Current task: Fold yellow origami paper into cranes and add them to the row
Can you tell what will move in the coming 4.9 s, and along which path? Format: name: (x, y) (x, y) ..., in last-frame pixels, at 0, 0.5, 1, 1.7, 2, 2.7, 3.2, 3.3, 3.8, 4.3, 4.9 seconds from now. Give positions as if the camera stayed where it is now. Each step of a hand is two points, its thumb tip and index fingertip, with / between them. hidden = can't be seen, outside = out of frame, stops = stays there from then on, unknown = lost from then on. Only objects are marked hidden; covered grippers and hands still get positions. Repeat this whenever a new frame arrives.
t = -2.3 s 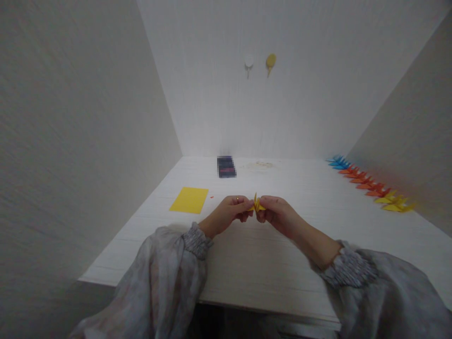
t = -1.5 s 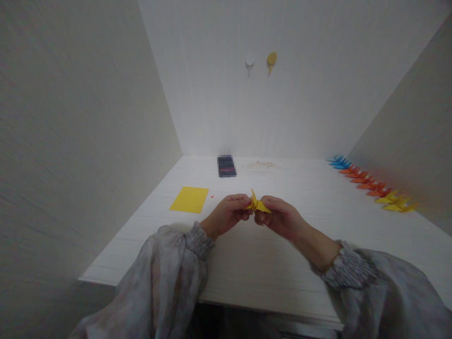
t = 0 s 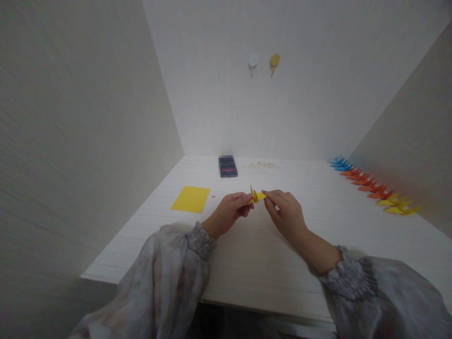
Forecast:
yellow origami crane: (256, 197) (255, 197) (256, 199) (255, 199) (254, 199) (255, 200) (255, 205) (255, 206) (258, 209) (255, 208) (254, 203)
left hand: (252, 195)/(252, 205) (251, 195)/(251, 205) (253, 197)/(251, 206) (251, 196)/(250, 205) (250, 193)/(253, 205) (244, 188)/(250, 204) (254, 203)/(253, 200) (254, 204)/(253, 200) (257, 209)/(254, 204) (254, 206)/(251, 204) (254, 203)/(250, 199)
right hand: (266, 200)/(260, 194) (262, 202)/(259, 190) (263, 202)/(256, 196) (262, 202)/(255, 197) (263, 202)/(257, 196) (264, 201)/(258, 194) (264, 200)/(259, 192) (266, 199)/(261, 193) (267, 201)/(262, 207) (264, 203)/(257, 201) (270, 199)/(266, 190)

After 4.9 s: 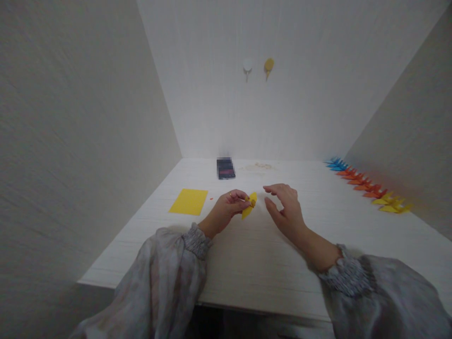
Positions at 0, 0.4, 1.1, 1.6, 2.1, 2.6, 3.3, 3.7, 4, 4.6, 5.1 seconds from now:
yellow origami crane: (251, 204) (255, 200) (259, 199) (285, 200) (395, 215) (408, 219) (406, 217) (406, 216) (401, 215) stops
left hand: (251, 204)/(248, 200) (253, 210)/(243, 193) (254, 210)/(246, 194) (250, 204)/(246, 196) (252, 208)/(249, 203) (252, 208)/(250, 203) (252, 209)/(250, 203) (251, 208)/(249, 202) (252, 208)/(249, 202) (235, 202)/(235, 199) (204, 200)/(198, 199)
right hand: (267, 200)/(262, 191) (259, 203)/(261, 205) (262, 199)/(264, 202) (294, 197)/(294, 201) (406, 216)/(401, 218) (425, 221)/(421, 221) (420, 219)/(416, 218) (418, 217)/(418, 218) (431, 211)/(429, 208) (257, 183)/(253, 185) (242, 201)/(239, 205)

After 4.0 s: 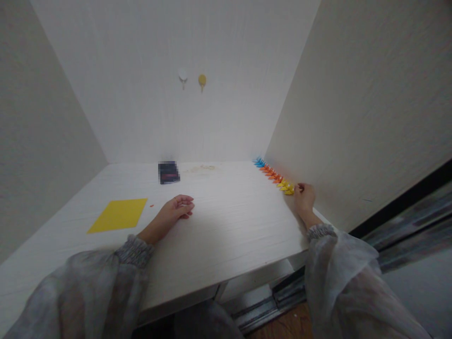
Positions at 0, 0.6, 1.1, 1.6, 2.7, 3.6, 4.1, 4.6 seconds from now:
yellow origami sheet: hidden hidden hidden hidden (131, 205) (132, 207) (164, 183) (190, 195)
stack of yellow origami paper: (119, 215) (119, 215) (120, 210) (130, 207) (125, 209) (125, 212) (132, 209) (121, 209)
left hand: (194, 205)/(193, 201) (178, 203)/(179, 201) (143, 208)/(135, 209) (139, 208)/(140, 213) (147, 211)/(144, 211) (146, 220)/(140, 208) (147, 219)/(139, 211) (139, 211)/(131, 214)
right hand: (297, 186)/(297, 184) (198, 182)/(196, 185) (185, 201)/(182, 205) (181, 211)/(180, 216) (155, 209)/(146, 200) (152, 209)/(152, 212) (183, 180)/(180, 180) (201, 197)/(199, 201)

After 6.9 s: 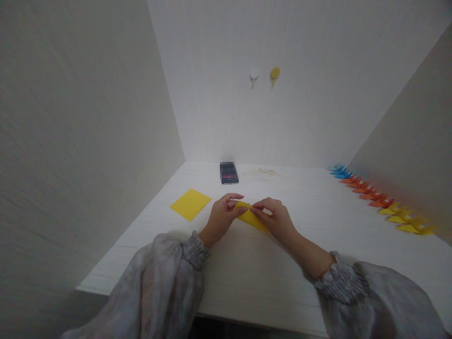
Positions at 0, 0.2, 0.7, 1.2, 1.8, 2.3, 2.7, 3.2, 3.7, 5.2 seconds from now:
yellow origami sheet: (251, 217) (251, 217) (252, 217) (252, 217) (255, 214) (257, 211) (257, 210) (257, 209) (254, 217) (246, 211)
left hand: (247, 208)/(243, 198) (247, 208)/(243, 198) (248, 207)/(243, 197) (247, 207)/(243, 197) (250, 208)/(245, 201) (251, 209)/(244, 199) (247, 206)/(239, 196) (244, 202)/(238, 192) (250, 208)/(249, 206) (244, 206)/(241, 202)
right hand: (253, 208)/(251, 210) (253, 209)/(252, 211) (254, 209)/(252, 211) (253, 209)/(252, 211) (256, 206)/(256, 208) (258, 202)/(259, 205) (259, 202)/(260, 204) (259, 201)/(260, 203) (254, 208)/(255, 210) (257, 205)/(258, 205)

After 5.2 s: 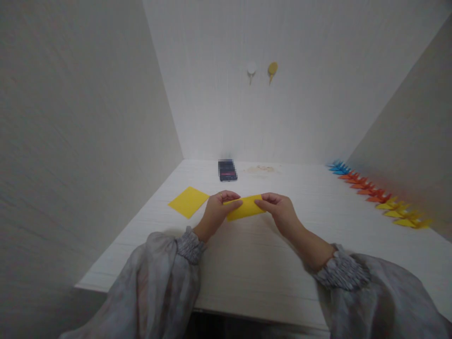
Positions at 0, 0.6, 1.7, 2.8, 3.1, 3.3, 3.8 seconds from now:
yellow origami sheet: (245, 207) (245, 210) (244, 217) (243, 207) (246, 210) (248, 212) (245, 219)
left hand: (243, 202)/(239, 199) (246, 204)/(242, 204) (248, 209)/(243, 209) (242, 199)/(241, 202) (244, 208)/(247, 208) (240, 214)/(244, 213) (233, 224)/(239, 226)
right hand: (255, 201)/(256, 201) (252, 203)/(253, 202) (251, 206)/(252, 206) (253, 200)/(250, 199) (252, 206)/(248, 209) (253, 211)/(250, 214) (257, 221)/(252, 226)

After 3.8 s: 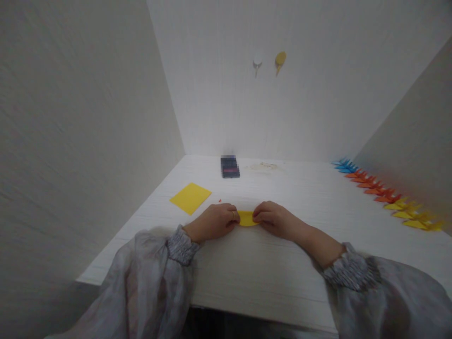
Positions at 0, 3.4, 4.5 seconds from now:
left hand: (233, 223)/(240, 225) (235, 232)/(240, 231) unknown
right hand: (259, 221)/(253, 226) (258, 232)/(254, 233) (258, 230)/(256, 234)

